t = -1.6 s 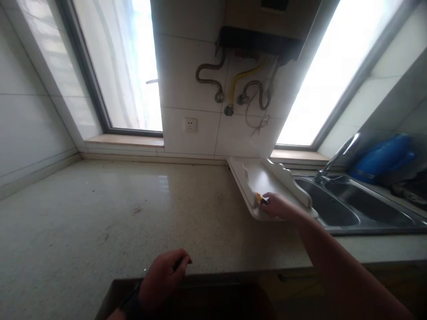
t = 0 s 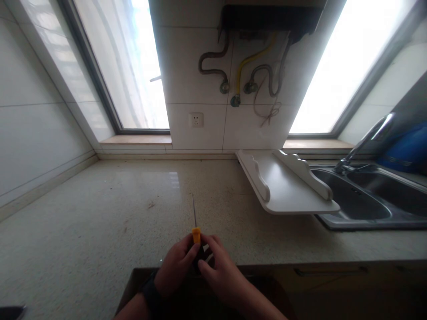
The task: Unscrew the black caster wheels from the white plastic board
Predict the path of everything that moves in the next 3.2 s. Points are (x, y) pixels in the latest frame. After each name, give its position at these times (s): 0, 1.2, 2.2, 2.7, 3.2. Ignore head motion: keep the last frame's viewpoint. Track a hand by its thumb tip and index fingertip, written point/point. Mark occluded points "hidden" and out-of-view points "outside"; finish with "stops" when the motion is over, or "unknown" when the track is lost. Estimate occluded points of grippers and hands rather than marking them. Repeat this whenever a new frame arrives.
orange and black screwdriver: (197, 237) (191, 239) (172, 229) (135, 209) (136, 205)
white plastic board with casters: (284, 184) (288, 184) (270, 216) (225, 217) (225, 218)
left hand: (201, 243)/(204, 242) (192, 237)/(195, 243) (184, 230)/(181, 229) (149, 211)/(147, 208) (147, 209)/(146, 194)
right hand: (202, 263)/(195, 237) (267, 201)/(262, 182) (276, 277)/(254, 259) (288, 272)/(283, 250) (289, 244)/(282, 229)

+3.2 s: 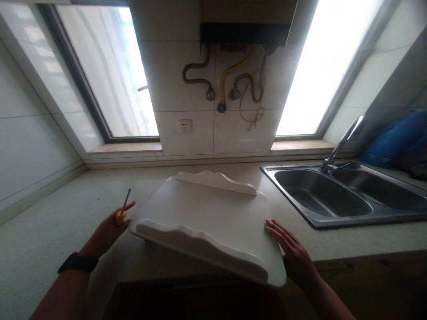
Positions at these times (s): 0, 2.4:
white plastic board with casters: (210, 222) (207, 194)
left hand: (133, 219)/(132, 203) (135, 208)/(133, 215)
right hand: (274, 245)/(266, 230) (268, 210)/(261, 206)

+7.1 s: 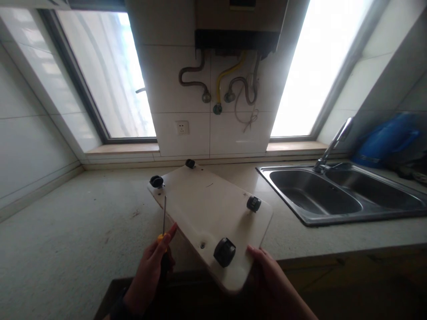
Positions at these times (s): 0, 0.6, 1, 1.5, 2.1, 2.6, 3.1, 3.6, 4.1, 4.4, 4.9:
orange and black screwdriver: (162, 238) (151, 210) (140, 207) (167, 233) (191, 195) (205, 200) (172, 209) (165, 208) (165, 214) stops
white plastic board with casters: (210, 216) (200, 205) stops
black caster wheel: (225, 252) (172, 231) (171, 228) (170, 228) (168, 228) (176, 225) (177, 227) (175, 229) (176, 227) (175, 225) (171, 226)
left hand: (167, 234)/(175, 227) (159, 202)/(163, 201) (147, 201)/(155, 208) (163, 227)/(179, 239) (171, 227)/(173, 216) (167, 222)/(172, 213) (166, 228)/(174, 220) (164, 228)/(170, 227) (162, 231)/(175, 221) (162, 233)/(169, 229) (165, 229)/(172, 226)
right hand: (244, 245)/(241, 244) (193, 248)/(189, 261) (229, 250)/(228, 257) (170, 286)/(153, 280) (202, 212)/(207, 194) (220, 189)/(223, 175) (177, 200)/(181, 185) (167, 199)/(172, 184) (166, 207)/(170, 187) (171, 202)/(176, 185) (166, 201)/(173, 186)

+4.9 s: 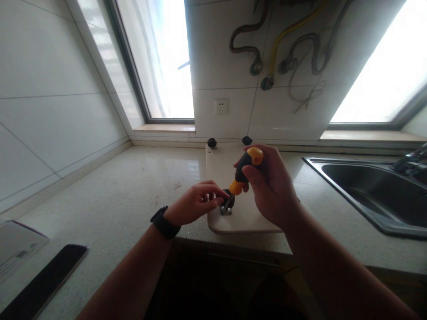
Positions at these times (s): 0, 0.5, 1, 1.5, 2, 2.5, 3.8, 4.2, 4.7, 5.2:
orange and black screwdriver: (239, 181) (234, 179) (231, 178) (229, 176) (228, 175) (229, 175) (229, 176) (225, 174) (230, 175) (228, 173)
left hand: (222, 201)/(229, 200) (232, 201)/(234, 199) (234, 198)/(232, 197) (235, 196)/(225, 199) (231, 196)/(234, 193) (235, 196)/(226, 197) (232, 198)/(233, 195) (236, 198)/(221, 196) (230, 198)/(231, 196) (231, 195)/(224, 192)
right hand: (242, 168)/(246, 154) (221, 170)/(247, 161) (225, 168)/(225, 156) (219, 170)/(218, 144) (221, 166)/(216, 144) (217, 167)/(221, 148) (223, 162)/(216, 139) (222, 167)/(225, 143) (226, 166)/(223, 145) (229, 166)/(230, 139)

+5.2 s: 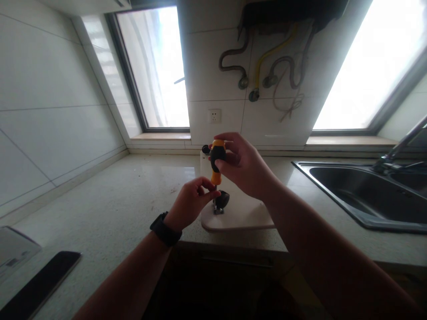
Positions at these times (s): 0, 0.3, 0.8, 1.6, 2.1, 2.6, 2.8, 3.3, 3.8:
right hand: (215, 164)/(216, 141) (215, 164)/(215, 142) (214, 164)/(217, 142) (208, 163)/(222, 145) (216, 164)/(214, 143) (210, 166)/(212, 144) (215, 167)/(210, 143) (206, 172)/(212, 144) (213, 169)/(215, 139)

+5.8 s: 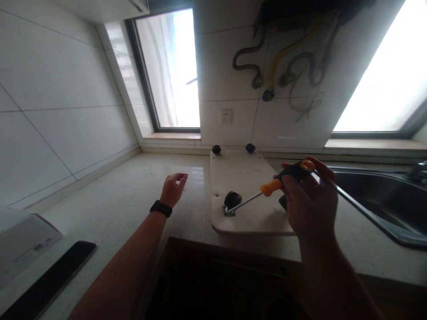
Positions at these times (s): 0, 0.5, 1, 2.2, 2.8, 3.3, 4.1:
orange and black screwdriver: (274, 186) (279, 188) (267, 187) (248, 181) (246, 181) (243, 180) (246, 181)
black caster wheel: (232, 200) (234, 203) (231, 202) (235, 206) (239, 217) stops
left hand: (187, 177)/(188, 176) (229, 193)/(235, 189) (229, 197)/(226, 193) (239, 203)/(245, 196) (228, 186)/(232, 175) (246, 159)/(250, 139) (258, 165)/(257, 151)
right hand: (282, 177)/(306, 159) (281, 187)/(316, 161) (266, 183)/(293, 155) (237, 175)/(254, 156) (236, 177)/(250, 166) (243, 177)/(235, 162) (235, 199)/(235, 200)

